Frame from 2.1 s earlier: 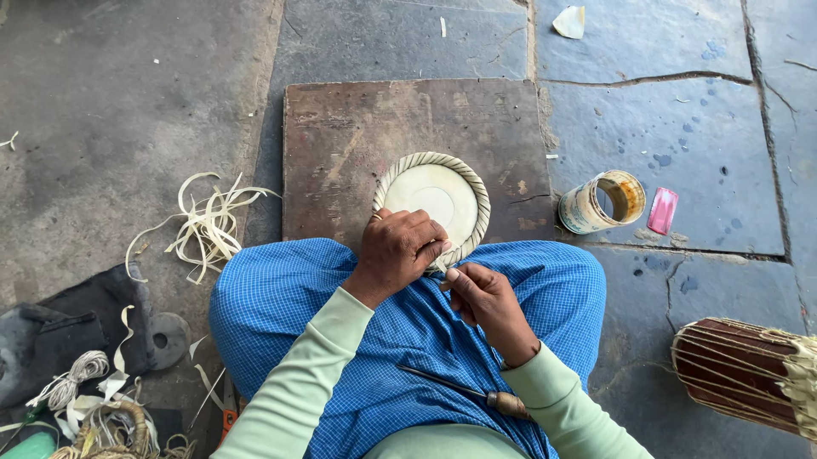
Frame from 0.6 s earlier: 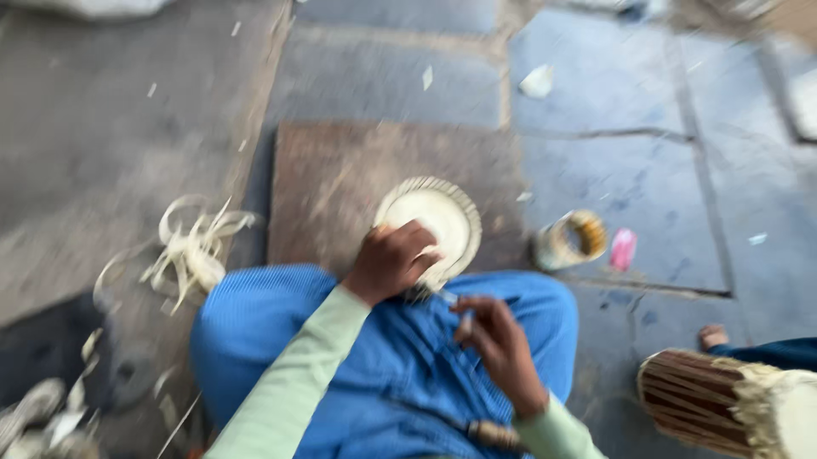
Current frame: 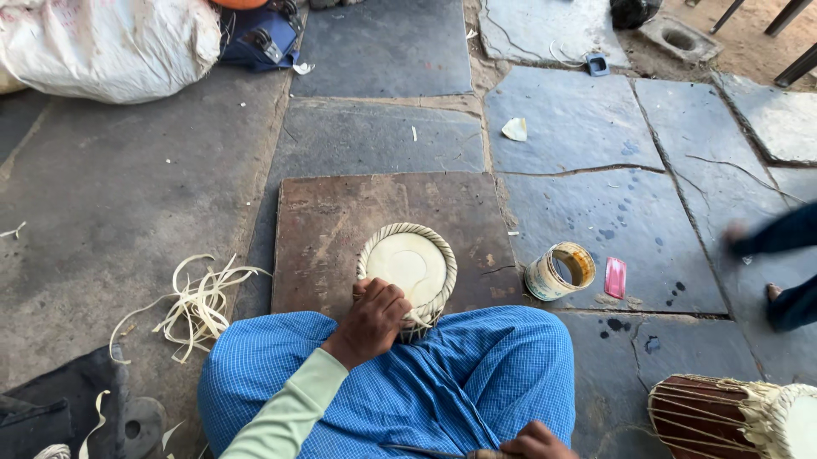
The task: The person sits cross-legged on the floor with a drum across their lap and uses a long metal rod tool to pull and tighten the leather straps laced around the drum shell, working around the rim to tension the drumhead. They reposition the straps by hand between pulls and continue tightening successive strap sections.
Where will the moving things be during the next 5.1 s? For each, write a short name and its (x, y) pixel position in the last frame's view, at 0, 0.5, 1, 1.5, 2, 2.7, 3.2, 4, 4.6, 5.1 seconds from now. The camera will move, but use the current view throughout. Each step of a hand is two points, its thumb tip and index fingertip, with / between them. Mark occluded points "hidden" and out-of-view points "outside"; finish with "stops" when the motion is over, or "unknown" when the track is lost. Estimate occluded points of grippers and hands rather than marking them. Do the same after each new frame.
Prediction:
small laced drum with cream head: (407, 273) (410, 286) (410, 293) (412, 291) (409, 291) (421, 301) (407, 286) (409, 286) (409, 288) (406, 282)
long metal awl with wooden handle: (470, 454) (532, 311) (467, 255) (457, 258) (392, 241) (481, 318) (549, 385) (529, 351) (520, 358) (534, 389)
left hand: (403, 320)/(409, 310) (422, 350)/(416, 328) (420, 351)/(419, 344) (424, 349)/(420, 342) (423, 348)/(419, 341) (438, 366)/(437, 364) (424, 341)/(421, 338) (438, 348)/(425, 334) (439, 349)/(425, 334) (439, 340)/(427, 327)
right hand: (492, 446)/(495, 432) (615, 298)/(589, 260) (572, 241)/(529, 236) (553, 249)/(554, 214) (420, 244)/(434, 224) (524, 336)/(510, 336) (619, 442)/(575, 387) (584, 385)/(549, 353) (570, 394)/(533, 356) outside/(560, 407)

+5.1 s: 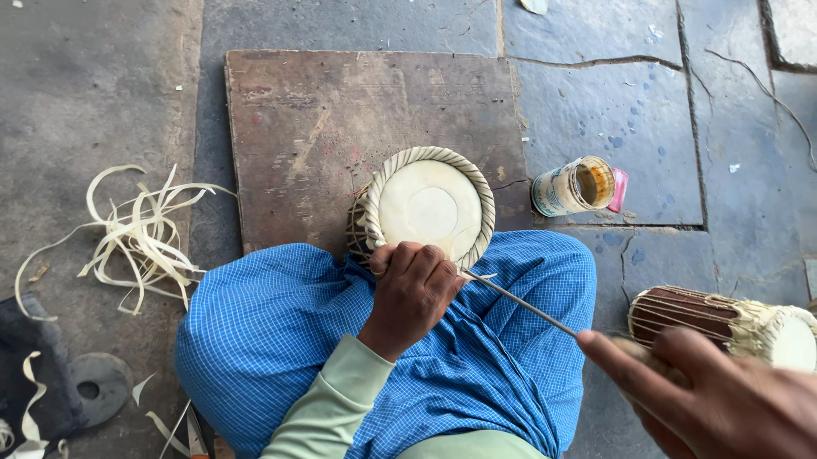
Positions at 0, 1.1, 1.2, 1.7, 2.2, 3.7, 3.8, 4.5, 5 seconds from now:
small laced drum with cream head: (426, 213) (423, 210) (423, 210) (418, 205) (417, 203) (418, 210) (417, 211) (418, 208) (412, 204)
long metal awl with wooden handle: (576, 335) (494, 352) (486, 351) (469, 338) (458, 321) (462, 320) (462, 324) (451, 324) (484, 341)
left hand: (467, 281)/(456, 270) (453, 275)/(445, 268) (453, 276)/(446, 267) (442, 265)/(438, 257) (439, 244)/(433, 247) (442, 238)/(441, 229) (433, 246)/(430, 236) (436, 247)/(429, 246) (427, 242)/(425, 236)
right hand: (640, 407)/(596, 349) (524, 385)/(518, 354) (513, 378)/(496, 354) (498, 355)/(464, 337) (462, 348)/(445, 332) (459, 356)/(445, 328) (462, 353)/(446, 328) (443, 358)/(443, 322) (452, 244)/(446, 233)

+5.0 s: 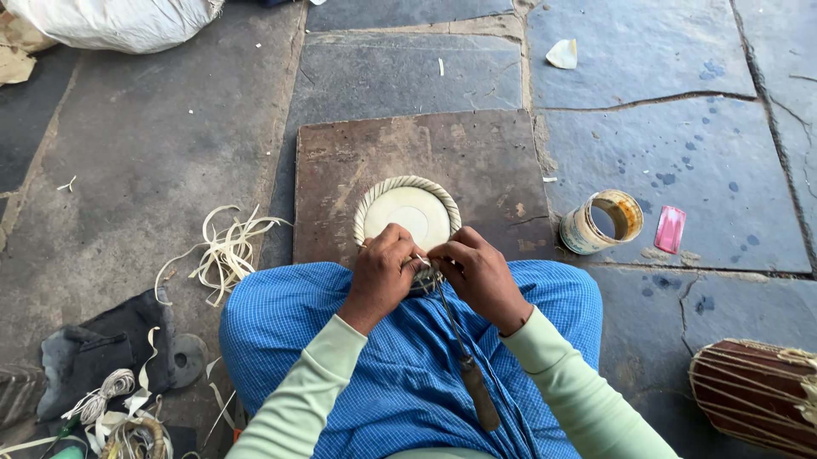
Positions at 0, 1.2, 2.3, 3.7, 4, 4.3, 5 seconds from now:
small laced drum with cream head: (407, 228) (423, 238) (421, 248) (421, 243) (419, 231) (414, 220) (410, 219)
long metal awl with wooden handle: (465, 354) (482, 378) (455, 402) (455, 402) (462, 409) (511, 348) (507, 312)
left hand: (422, 262)/(418, 255) (433, 299)/(436, 287) (425, 316)/(420, 294) (427, 306)/(423, 287) (437, 281)/(434, 271) (433, 250)/(424, 255) (426, 216)/(420, 218)
right hand: (437, 261)/(433, 252) (475, 409)/(481, 382) (442, 321)/(449, 323) (522, 306)/(519, 306) (487, 446)/(483, 412) (529, 385)/(521, 372) (525, 345)/(524, 315)

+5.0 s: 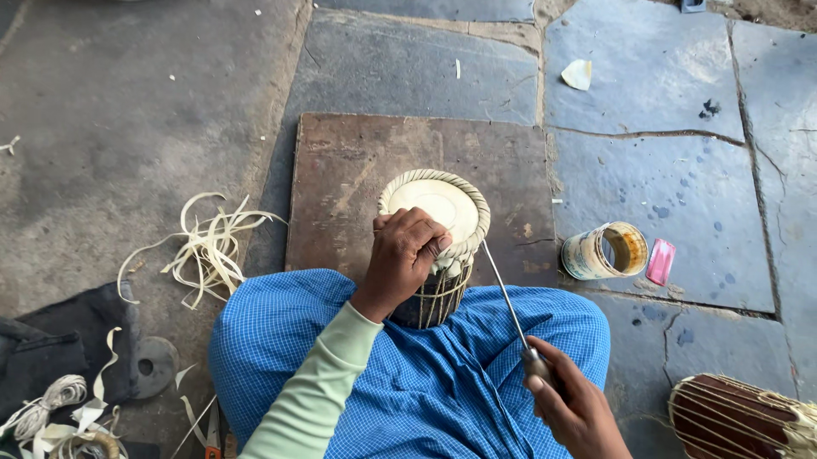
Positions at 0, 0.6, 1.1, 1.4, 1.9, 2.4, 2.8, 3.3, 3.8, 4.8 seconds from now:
small laced drum with cream head: (434, 238) (434, 240) (434, 240) (432, 231) (433, 221) (422, 215) (422, 213) (422, 222) (430, 248) (425, 249)
long metal awl with wooden handle: (525, 344) (517, 370) (517, 376) (523, 344) (522, 306) (494, 296) (462, 301) (455, 295) (455, 340) (455, 340)
left hand: (453, 238)/(445, 239) (466, 291)/(439, 246) (475, 284)/(445, 248) (483, 270)/(443, 231) (480, 239)/(439, 206) (463, 223)/(423, 202) (458, 207)/(424, 193) (446, 226)/(432, 210) (442, 271)/(445, 260) (436, 257)/(427, 250)
right hand: (534, 376)/(530, 342) (535, 415)/(536, 371) (542, 415)/(537, 378) (550, 378)/(539, 341) (551, 341)/(544, 308) (542, 316)/(514, 302) (486, 330)/(461, 316) (455, 331)/(463, 282) (465, 327)/(464, 305) (474, 254)/(477, 235)

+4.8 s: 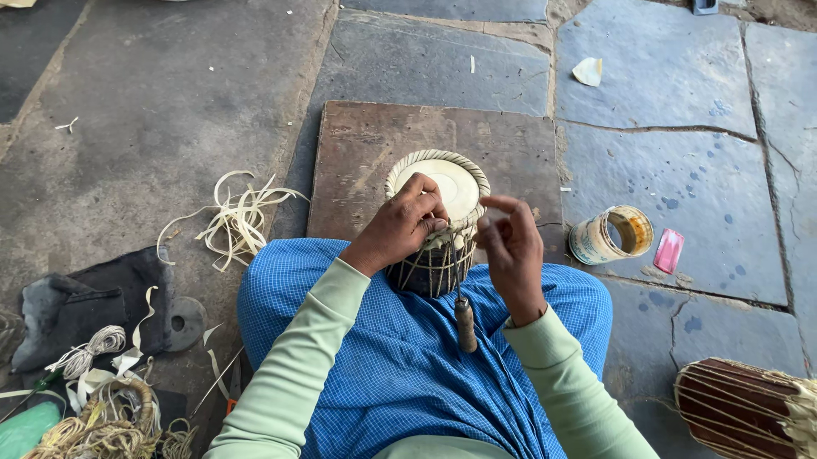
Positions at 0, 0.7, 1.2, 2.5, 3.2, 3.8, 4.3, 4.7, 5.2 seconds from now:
small laced drum with cream head: (435, 217) (437, 218) (437, 216) (442, 210) (454, 218) stops
long metal awl with wooden handle: (460, 295) (460, 295) (460, 295) (460, 295) (460, 295) (597, 340) (557, 209) (529, 215) (561, 312)
left hand: (446, 224)/(438, 217) (447, 221)/(437, 212) (449, 239)/(450, 217) (449, 242)/(449, 226) (456, 272)/(458, 266) (467, 260)/(461, 258) (469, 262)/(468, 255) (471, 263)/(468, 256) (476, 281)/(477, 261)
right hand: (481, 220)/(484, 204) (456, 227)/(455, 215) (462, 225)/(467, 223) (457, 255)/(468, 245) (466, 299)/(478, 296) (654, 356)/(646, 324) (694, 231)/(641, 210) (692, 275)/(619, 241) (631, 372)/(590, 327)

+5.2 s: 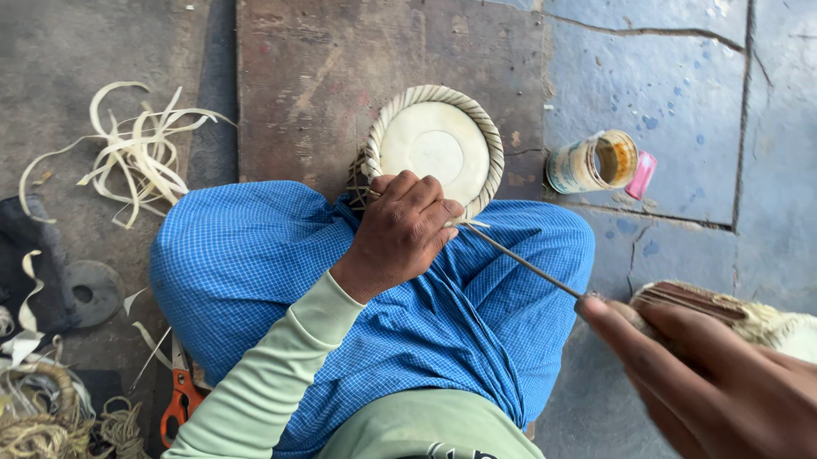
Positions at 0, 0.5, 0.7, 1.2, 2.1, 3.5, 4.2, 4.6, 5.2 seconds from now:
small laced drum with cream head: (430, 156) (429, 157) (430, 156) (424, 155) (424, 146) (411, 153) (427, 156) stops
long metal awl with wooden handle: (581, 300) (597, 291) (602, 283) (582, 281) (494, 296) (437, 262) (451, 275) stops
left hand: (458, 235)/(460, 213) (460, 232)/(463, 211) (459, 231)/(462, 211) (451, 229)/(456, 207) (449, 213)/(444, 195) (422, 201)/(445, 188) (443, 240)/(438, 223) (440, 216)/(434, 210) (448, 207)/(443, 195)
right hand: (636, 347)/(597, 300) (639, 354)/(604, 290) (652, 337)/(630, 282) (614, 330)/(592, 276) (525, 322)/(506, 291) (423, 289)/(422, 253) (447, 232)/(453, 227) (449, 221)/(454, 216) (454, 208)/(458, 201)

